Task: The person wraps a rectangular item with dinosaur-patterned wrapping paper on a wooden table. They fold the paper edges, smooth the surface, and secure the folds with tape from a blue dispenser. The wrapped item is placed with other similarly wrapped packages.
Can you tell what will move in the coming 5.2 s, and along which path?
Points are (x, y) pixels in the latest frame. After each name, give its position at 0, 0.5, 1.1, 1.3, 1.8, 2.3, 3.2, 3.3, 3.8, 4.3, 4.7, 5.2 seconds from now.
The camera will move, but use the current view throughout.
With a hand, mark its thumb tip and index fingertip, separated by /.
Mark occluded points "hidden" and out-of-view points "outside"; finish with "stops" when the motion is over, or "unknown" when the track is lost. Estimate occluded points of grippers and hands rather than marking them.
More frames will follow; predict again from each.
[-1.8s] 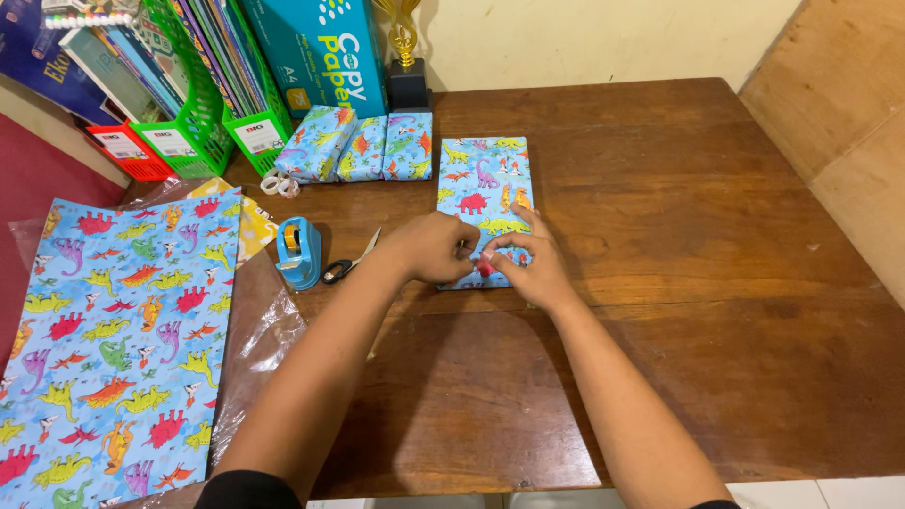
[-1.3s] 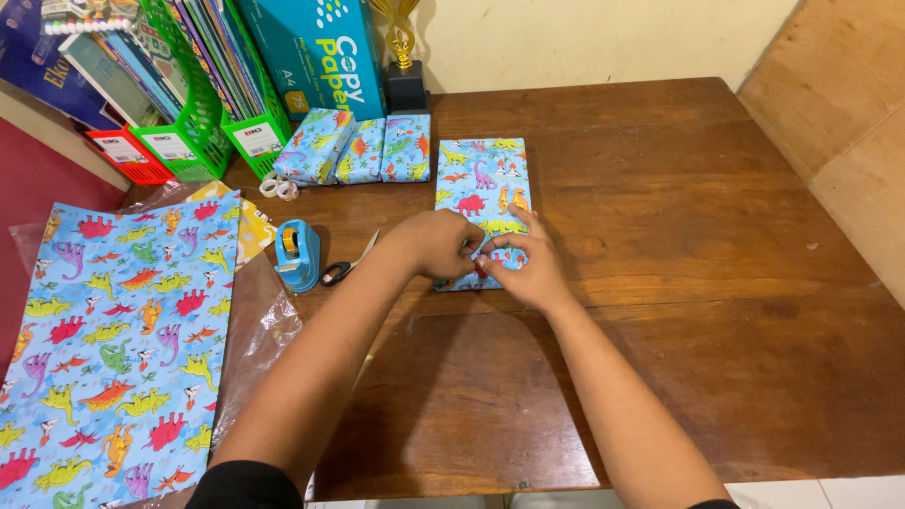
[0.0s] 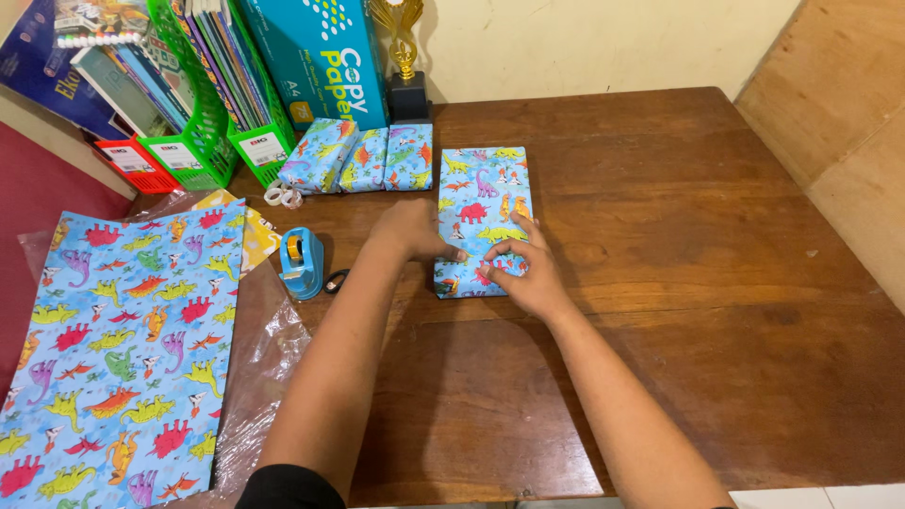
strip of clear tape: hidden hidden hidden hidden hidden hidden (285, 292) (304, 289) (465, 259) (511, 253) (505, 264) (504, 264)
left hand: (457, 263)/(428, 246) (454, 245)/(439, 250) (389, 242)/(378, 248) (302, 251)/(293, 256) (271, 258)/(271, 272) (269, 275)/(273, 288) (290, 301)/(294, 308) (300, 296)/(303, 300) (455, 270)/(454, 270) (509, 265)/(506, 263) (503, 274)/(481, 248) (503, 276)/(473, 265)
right hand: (484, 271)/(491, 258) (487, 272)/(492, 259) (487, 263)/(483, 253) (413, 276)/(413, 266) (285, 294)/(271, 251) (290, 282)/(265, 249) (291, 285)/(280, 250) (308, 271)/(303, 233) (494, 220)/(498, 205) (522, 245)/(516, 252) (515, 254)/(512, 253) (515, 256)/(515, 255)

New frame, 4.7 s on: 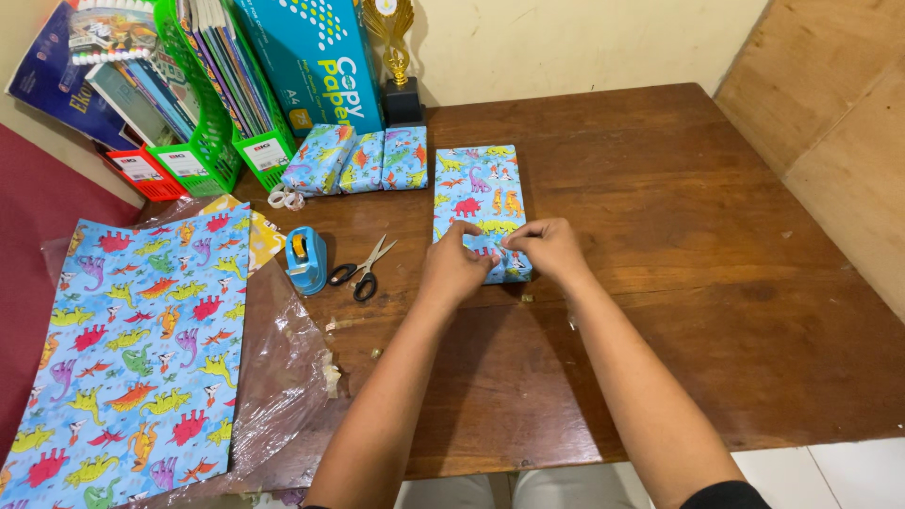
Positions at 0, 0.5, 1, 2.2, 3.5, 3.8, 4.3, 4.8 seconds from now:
large box wrapped in blue dinosaur paper: (479, 209) (479, 209) (479, 209) (479, 209) (528, 176) (533, 196) (568, 255) (553, 256)
left hand: (497, 259)/(476, 236) (498, 262)/(469, 253) (501, 264)/(506, 254) (522, 297)/(521, 281) (488, 213)/(455, 151) (491, 194)/(469, 155) (502, 304)/(502, 285) (428, 264)/(419, 266)
right hand: (508, 241)/(506, 240) (508, 243)/(508, 243) (516, 237)/(521, 207) (562, 238)/(562, 229) (583, 190)/(608, 137) (569, 178)/(606, 119) (584, 226)/(606, 193) (561, 226)/(567, 197)

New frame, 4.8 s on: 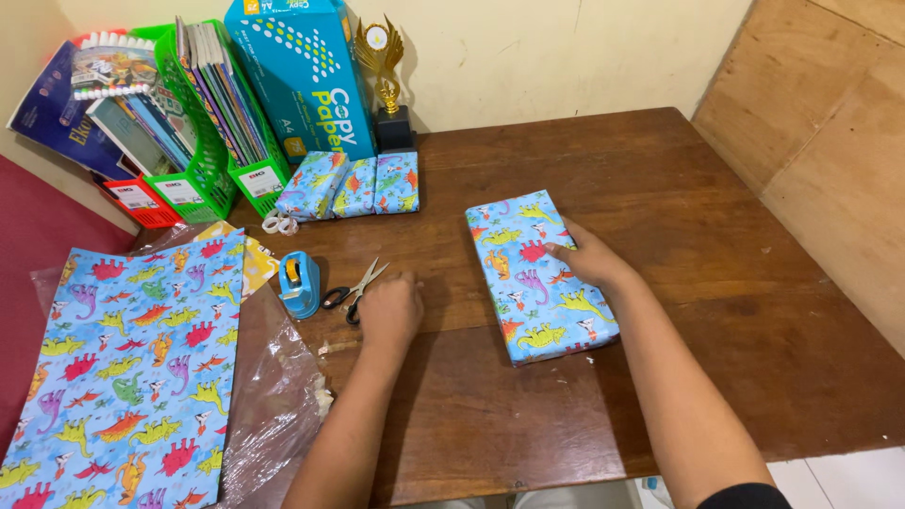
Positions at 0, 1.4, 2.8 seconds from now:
left hand: (417, 286)/(408, 288) (495, 325)/(484, 314) (362, 211)/(362, 186)
right hand: (545, 248)/(551, 220) (595, 286)/(590, 244) (400, 221)/(395, 190)

